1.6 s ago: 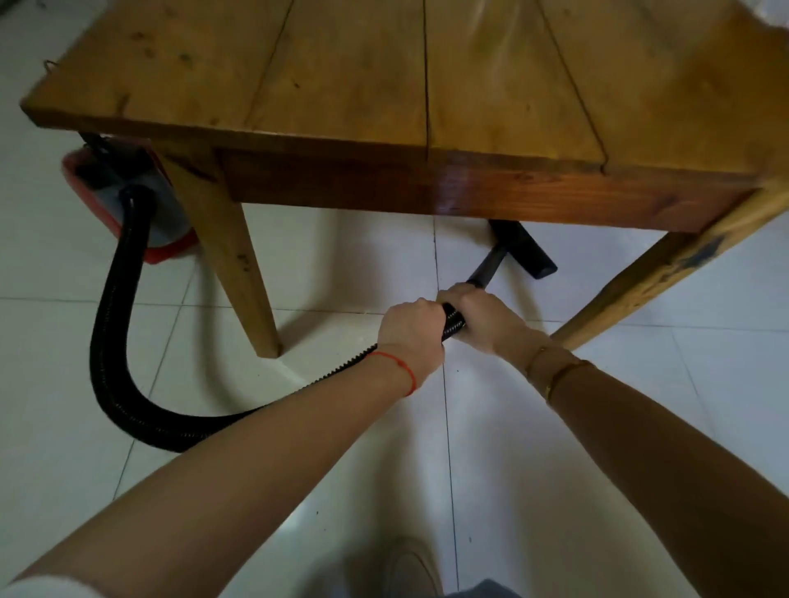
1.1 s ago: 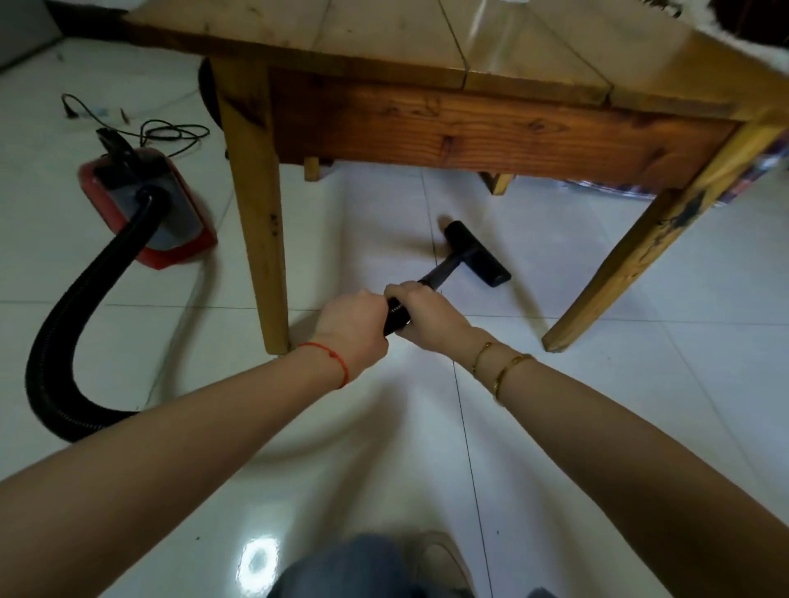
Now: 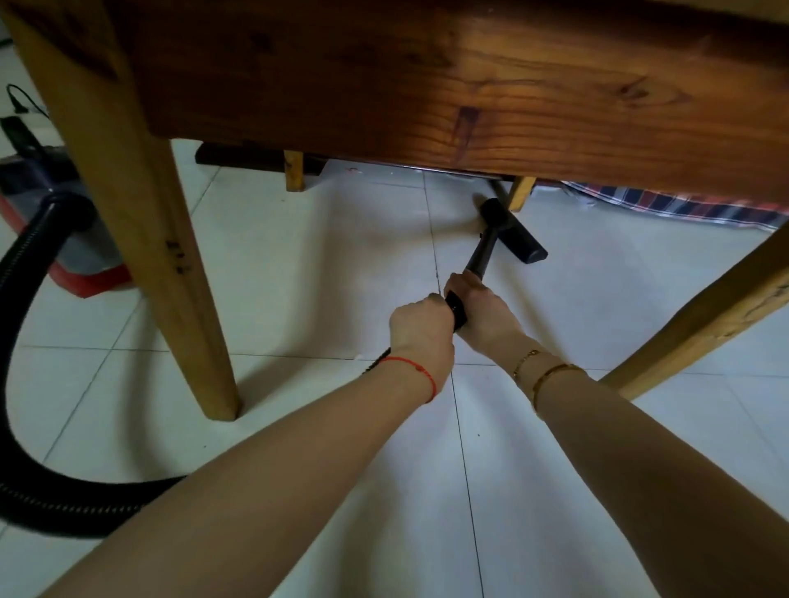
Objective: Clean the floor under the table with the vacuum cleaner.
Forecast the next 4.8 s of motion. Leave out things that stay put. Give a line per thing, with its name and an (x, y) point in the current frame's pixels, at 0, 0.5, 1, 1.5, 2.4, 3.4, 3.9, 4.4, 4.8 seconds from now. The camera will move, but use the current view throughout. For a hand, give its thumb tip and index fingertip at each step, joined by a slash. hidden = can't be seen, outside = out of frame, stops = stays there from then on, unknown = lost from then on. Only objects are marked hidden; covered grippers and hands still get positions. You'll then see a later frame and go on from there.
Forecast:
black vacuum hose with wand and floor nozzle: (455, 309) (418, 315) (255, 385) (258, 374) (411, 297) (106, 453) (311, 381) (440, 366) (350, 391)
left hand: (434, 325)/(431, 305) (395, 333)/(392, 318) (226, 413)/(218, 399) (233, 401)/(220, 385) (385, 315)/(381, 300) (25, 500)/(25, 474) (268, 402)/(269, 384) (400, 381)/(405, 363) (307, 412)/(309, 393)
right hand: (450, 312)/(449, 300) (416, 317)/(413, 304) (269, 383)/(254, 364) (273, 369)/(258, 353) (413, 298)/(408, 281) (138, 461)/(116, 446) (326, 382)/(318, 374) (439, 366)/(435, 359) (357, 390)/(354, 382)

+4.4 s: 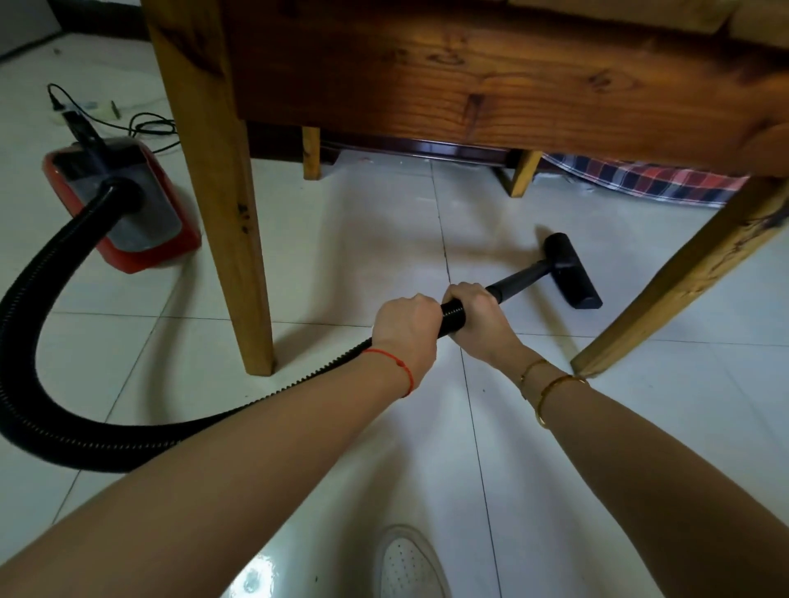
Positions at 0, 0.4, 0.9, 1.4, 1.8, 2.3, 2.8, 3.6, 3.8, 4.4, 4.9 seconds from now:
black vacuum hose with wand and floor nozzle: (451, 317) (379, 331) (219, 360) (270, 374) (340, 312) (404, 270) (366, 303) (251, 384) (276, 371) (339, 285) (405, 271)
left hand: (418, 326)/(422, 312) (347, 342)/(347, 330) (175, 383)/(172, 369) (236, 396)/(232, 390) (319, 328)/(317, 322) (379, 285)/(380, 273) (341, 317)/(342, 305) (215, 414)/(208, 399) (249, 397)/(244, 381) (326, 302)/(316, 289) (380, 286)/(379, 273)
right hand: (450, 320)/(446, 313) (382, 335)/(381, 327) (233, 373)/(222, 356) (269, 377)/(261, 370) (342, 311)/(336, 310) (402, 273)/(395, 269) (365, 309)/(361, 302) (243, 391)/(236, 376) (270, 378)/(263, 364) (339, 289)/(334, 284) (404, 273)/(398, 268)

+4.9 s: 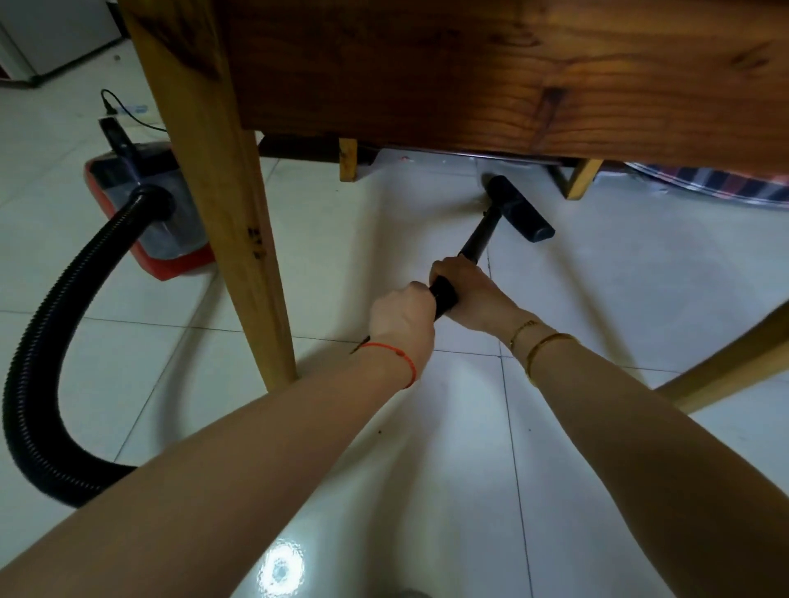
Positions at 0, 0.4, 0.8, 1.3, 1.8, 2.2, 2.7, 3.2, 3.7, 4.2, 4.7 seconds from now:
black vacuum hose with wand and floor nozzle: (443, 295) (453, 334) (335, 398) (306, 431) (493, 398) (465, 393) (280, 415) (404, 374) (509, 309) (431, 447) hidden
left hand: (413, 313)/(413, 297) (419, 349)/(422, 331) (289, 415)/(301, 387) (246, 455)/(263, 415) (443, 405)/(454, 379) (413, 405)/(423, 377) (229, 446)/(230, 413) (361, 392)/(366, 375) (470, 319)/(472, 303) (336, 475)/(339, 437) unknown
right hand: (441, 295)/(435, 290) (454, 335)/(450, 327) (354, 394)/(345, 387) (331, 424)/(323, 414) (492, 398)/(489, 386) (457, 390)/(459, 380) (297, 414)/(294, 403) (405, 378)/(405, 363) (504, 322)/(502, 312) (434, 464)/(435, 439) unknown

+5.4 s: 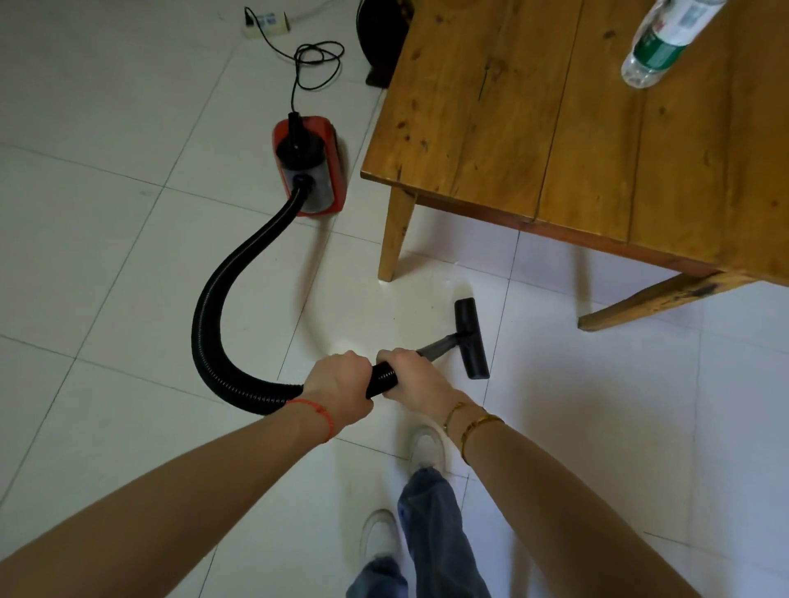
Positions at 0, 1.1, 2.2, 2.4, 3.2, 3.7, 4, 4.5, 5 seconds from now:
black vacuum hose with wand and floor nozzle: (382, 379) (317, 346) (416, 295) (419, 292) (228, 341) (238, 347) (336, 344) (501, 335) (469, 323)
left hand: (358, 385)/(358, 383) (293, 351)/(294, 345) (399, 300)/(396, 294) (402, 297)/(400, 292) (195, 346)/(194, 341) (204, 348)/(209, 341) (308, 343)/(311, 336) (485, 329)/(483, 322) (453, 318)/(452, 311)
right hand: (387, 385)/(383, 372) (330, 352)/(325, 341) (418, 307)/(414, 297) (421, 305)/(417, 295) (244, 350)/(242, 340) (248, 356)/(249, 347) (341, 352)/(342, 342) (495, 347)/(494, 335) (468, 335)/(467, 323)

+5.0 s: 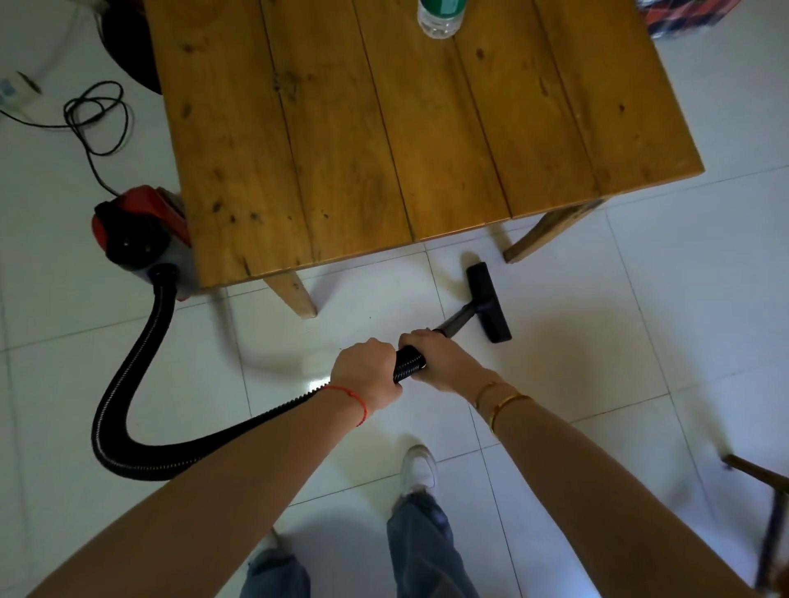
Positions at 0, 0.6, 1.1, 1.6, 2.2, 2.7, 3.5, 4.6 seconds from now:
black vacuum hose with wand and floor nozzle: (408, 361) (187, 471) (20, 529) outside (70, 274) (57, 231) outside outside
left hand: (389, 375)/(384, 364) (145, 499)/(149, 485) outside outside (26, 289)/(34, 278) (20, 239)/(22, 231) outside outside
right hand: (412, 367)/(406, 355) (208, 466)/(206, 456) (51, 528)/(41, 514) (2, 466)/outside (86, 283)/(83, 278) (79, 240)/(67, 235) outside (6, 106)/(1, 102)

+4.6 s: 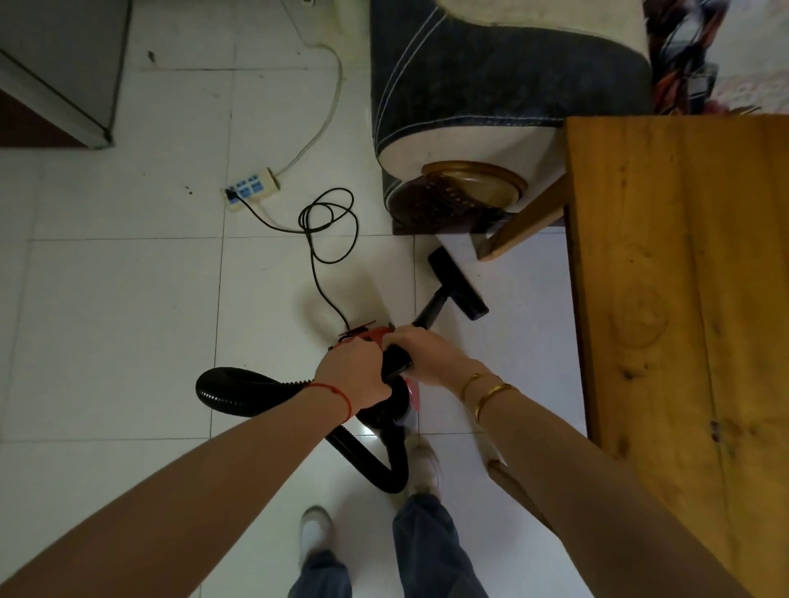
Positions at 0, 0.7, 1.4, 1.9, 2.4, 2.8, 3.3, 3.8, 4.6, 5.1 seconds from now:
black vacuum hose with wand and floor nozzle: (394, 360) (362, 463) (491, 450) (394, 519) outside outside outside outside outside outside
left hand: (383, 376)/(379, 363) (345, 475)/(345, 456) (478, 457)/(474, 444) (378, 537)/(375, 521) outside outside outside outside outside outside
right hand: (396, 363)/(390, 357) (357, 461)/(359, 452) (475, 453)/(482, 437) (386, 512)/(391, 497) outside outside outside outside outside outside

